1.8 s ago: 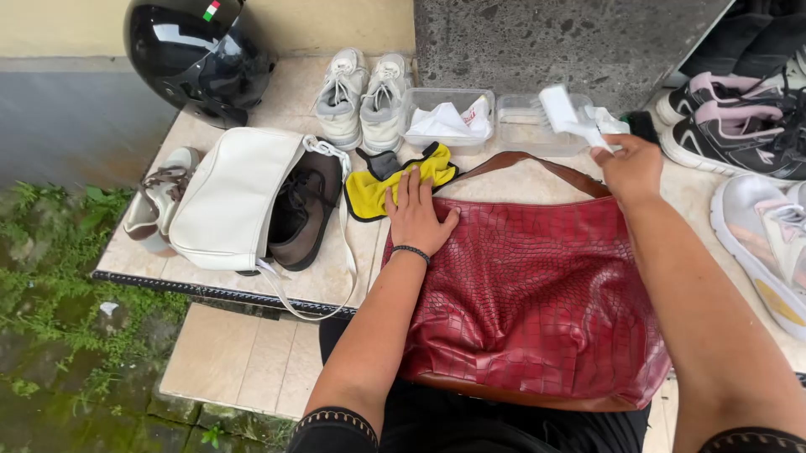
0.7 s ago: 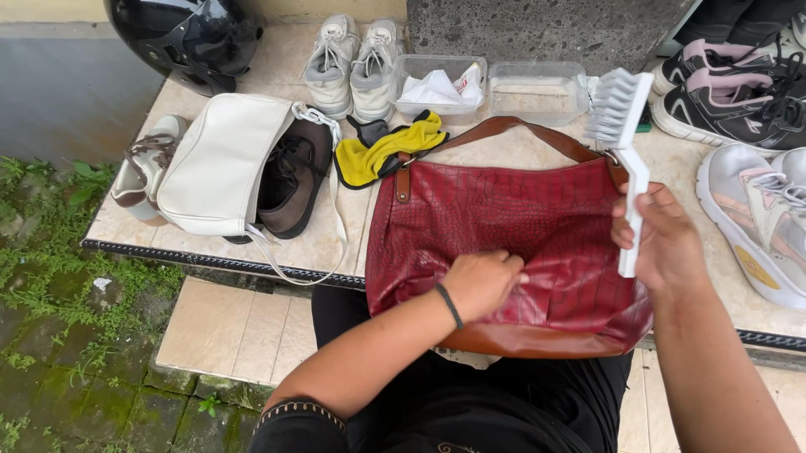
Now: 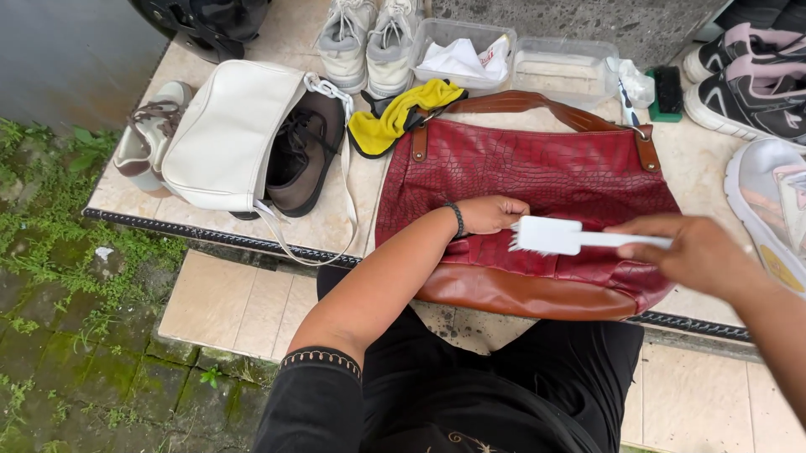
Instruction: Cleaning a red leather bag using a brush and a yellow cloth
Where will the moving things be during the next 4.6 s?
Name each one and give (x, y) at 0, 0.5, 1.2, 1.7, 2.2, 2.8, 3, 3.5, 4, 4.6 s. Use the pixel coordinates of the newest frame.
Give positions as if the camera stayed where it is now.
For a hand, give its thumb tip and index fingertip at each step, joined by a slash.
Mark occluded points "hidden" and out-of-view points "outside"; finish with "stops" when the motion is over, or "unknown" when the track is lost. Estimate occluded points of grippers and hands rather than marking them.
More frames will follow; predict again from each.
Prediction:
white cleaning brush: (598, 239) (602, 230) (601, 222) (565, 254) (575, 250) (577, 261) (577, 241) (524, 253) (521, 241) (525, 249)
left hand: (526, 220)/(518, 229) (527, 214)/(529, 225) (449, 269)/(441, 244) (444, 230)/(443, 232) (420, 248)/(420, 241) (431, 206)/(435, 209) (437, 248)/(434, 242) (410, 211)/(414, 225) (423, 241)/(431, 225) (422, 237)/(427, 215)
right hand: (622, 255)/(613, 232) (623, 240)/(608, 221) (623, 223)/(622, 224) (564, 259)/(563, 253) (582, 253)/(577, 250) (590, 269)/(581, 260) (590, 247)/(582, 240) (518, 263)/(510, 248) (513, 248)/(511, 230) (524, 261)/(520, 240)

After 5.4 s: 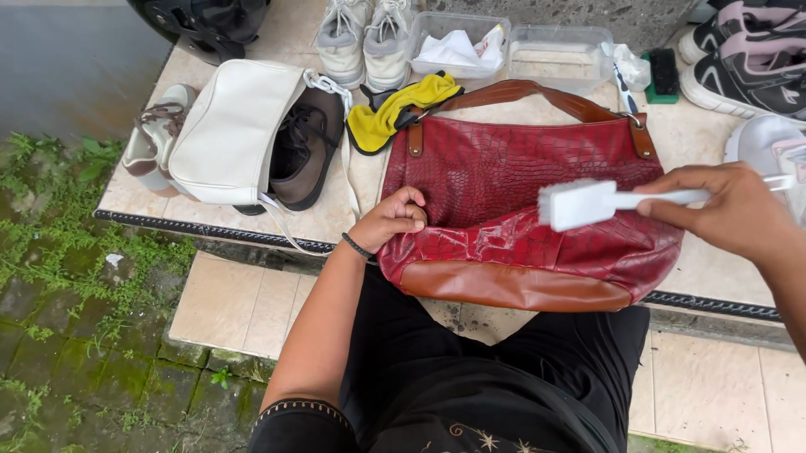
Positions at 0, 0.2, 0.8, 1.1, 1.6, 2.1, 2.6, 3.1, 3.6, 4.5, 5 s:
white cleaning brush: (636, 200) (609, 236) (684, 195) (640, 244) (624, 236) (636, 206) (695, 193) (705, 198) (595, 219) (504, 173) (531, 156)
left hand: (421, 225)/(420, 206) (420, 227)/(420, 208) (421, 226)/(419, 209) (422, 229)/(420, 211) (422, 229)/(418, 212) (421, 227)/(418, 212) (422, 225)/(418, 211) (424, 227)/(423, 213) (391, 251)/(376, 242) (406, 205)/(404, 206) (401, 203)/(399, 210)
right hand: (645, 208)/(639, 192) (613, 247)/(605, 234) (673, 206)/(676, 196) (629, 244)/(630, 250) (605, 241)/(615, 242) (626, 213)/(625, 209) (684, 196)/(687, 192) (696, 193)/(708, 192) (597, 219)/(602, 218) (483, 189)/(499, 178) (513, 166)/(535, 156)

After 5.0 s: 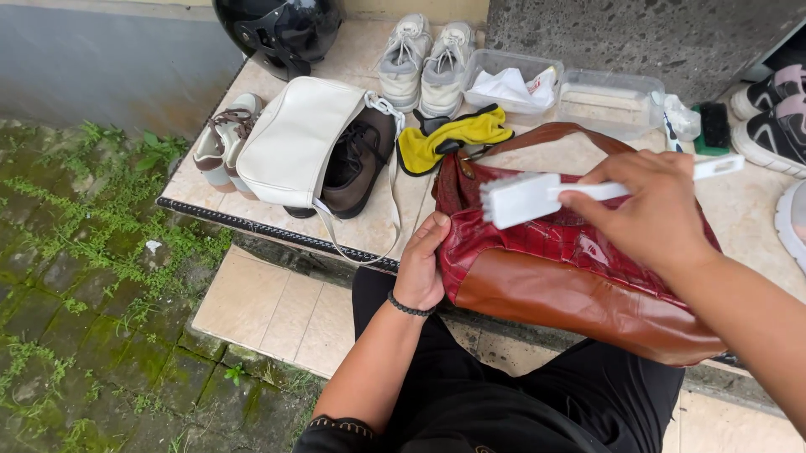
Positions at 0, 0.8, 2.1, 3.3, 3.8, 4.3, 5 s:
red leather bag: (577, 252) (571, 249) (567, 245) (581, 226) stops
white cleaning brush: (582, 191) (567, 223) (619, 254) (721, 263) (686, 260) (685, 173) (640, 122)
yellow cloth with dark trim: (451, 135) (451, 135) (451, 135) (451, 135) (462, 120) (460, 129) (481, 198)
left hand: (448, 222)/(445, 229) (463, 237)/(450, 238) (455, 209)/(442, 225) (552, 258)/(528, 238) (451, 142)/(439, 132) (437, 75)/(443, 68) (446, 179)/(466, 188)
right hand: (563, 199)/(586, 192) (559, 223)/(568, 223) (597, 256)/(612, 256) (699, 284)/(700, 253) (680, 292)/(673, 272) (685, 195)/(689, 183) (637, 132)/(644, 120)

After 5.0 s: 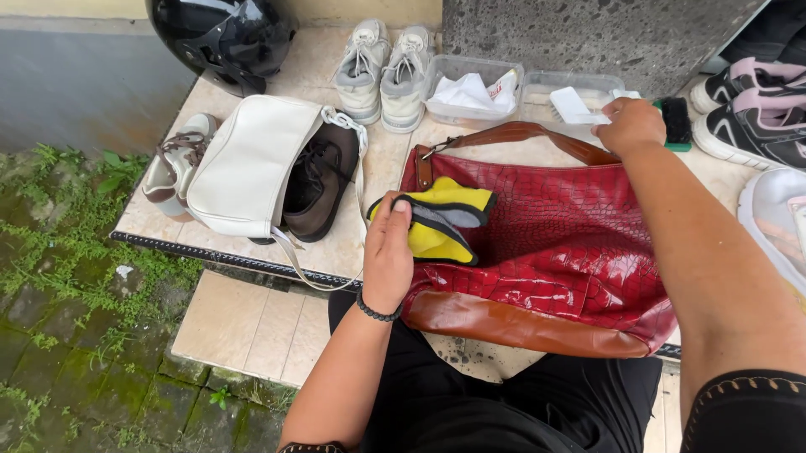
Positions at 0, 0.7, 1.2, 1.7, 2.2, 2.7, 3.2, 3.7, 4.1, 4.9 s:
yellow cloth with dark trim: (438, 220) (588, 176) (510, 272) (506, 277) (506, 278) (517, 272) (545, 261) (556, 269) (558, 264) (561, 259)
left hand: (400, 204)/(422, 211) (467, 170)/(498, 157) (560, 310)/(524, 247) (538, 283)/(518, 271) (586, 272)/(561, 242) (574, 263)/(571, 253) (636, 282)/(613, 238) (670, 300)/(654, 242) (660, 273)/(645, 249) (666, 269)/(653, 253)
right hand: (600, 129)/(606, 116) (673, 178)/(644, 134) (556, 273)/(552, 231) (525, 271)/(530, 264) (645, 250)/(653, 245) (670, 257)/(681, 255) (689, 282)/(688, 275) (700, 293)/(697, 289) (694, 292)/(690, 287) (697, 300)/(696, 295)

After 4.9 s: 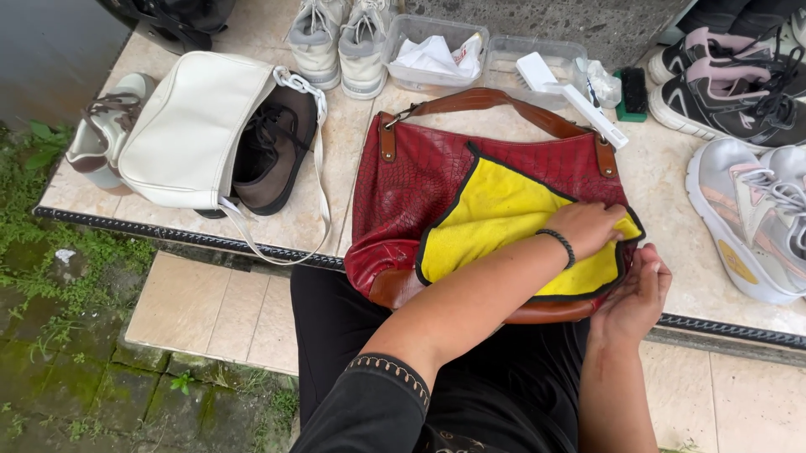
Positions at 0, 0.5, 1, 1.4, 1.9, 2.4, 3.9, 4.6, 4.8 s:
yellow cloth with dark trim: (526, 229) (535, 234) (535, 211) (537, 239) (546, 242) (558, 237) (561, 241) (558, 247) (554, 242)
left hand: (624, 236)/(612, 221) (600, 324)/(600, 254) (579, 179)/(582, 226) (606, 342)/(605, 297) (571, 340)/(580, 292) (616, 328)/(600, 294) (627, 333)/(623, 284) (379, 231)/(381, 235) (361, 234)/(384, 242)
right hand: (652, 264)/(651, 259) (660, 263)/(654, 259) (687, 266)/(683, 260) (678, 272)/(674, 266) (686, 275)/(680, 270) (690, 279)/(682, 276) (710, 249)/(708, 248) (539, 282)/(555, 251) (518, 285)/(529, 269)

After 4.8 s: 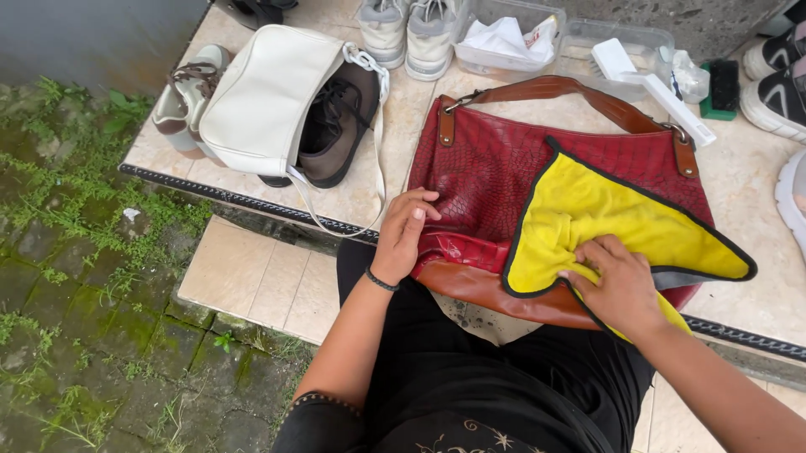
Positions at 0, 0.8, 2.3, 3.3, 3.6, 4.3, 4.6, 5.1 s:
yellow cloth with dark trim: (611, 237) (513, 248) (464, 240) (466, 238) (455, 234) stops
left hand: (417, 208)/(438, 218) (401, 215)/(417, 204) (355, 229)/(352, 201) (432, 237)/(411, 224) (404, 251)/(411, 219) (421, 243)/(430, 212) (425, 241)/(418, 220) (426, 231)/(447, 222)
right hand: (566, 277)/(580, 262) (454, 240)/(473, 241) (413, 246)/(412, 223) (531, 250)/(529, 242) (580, 255)/(584, 249) (573, 251)/(578, 246) (571, 249)/(576, 245) (564, 248)/(568, 243)

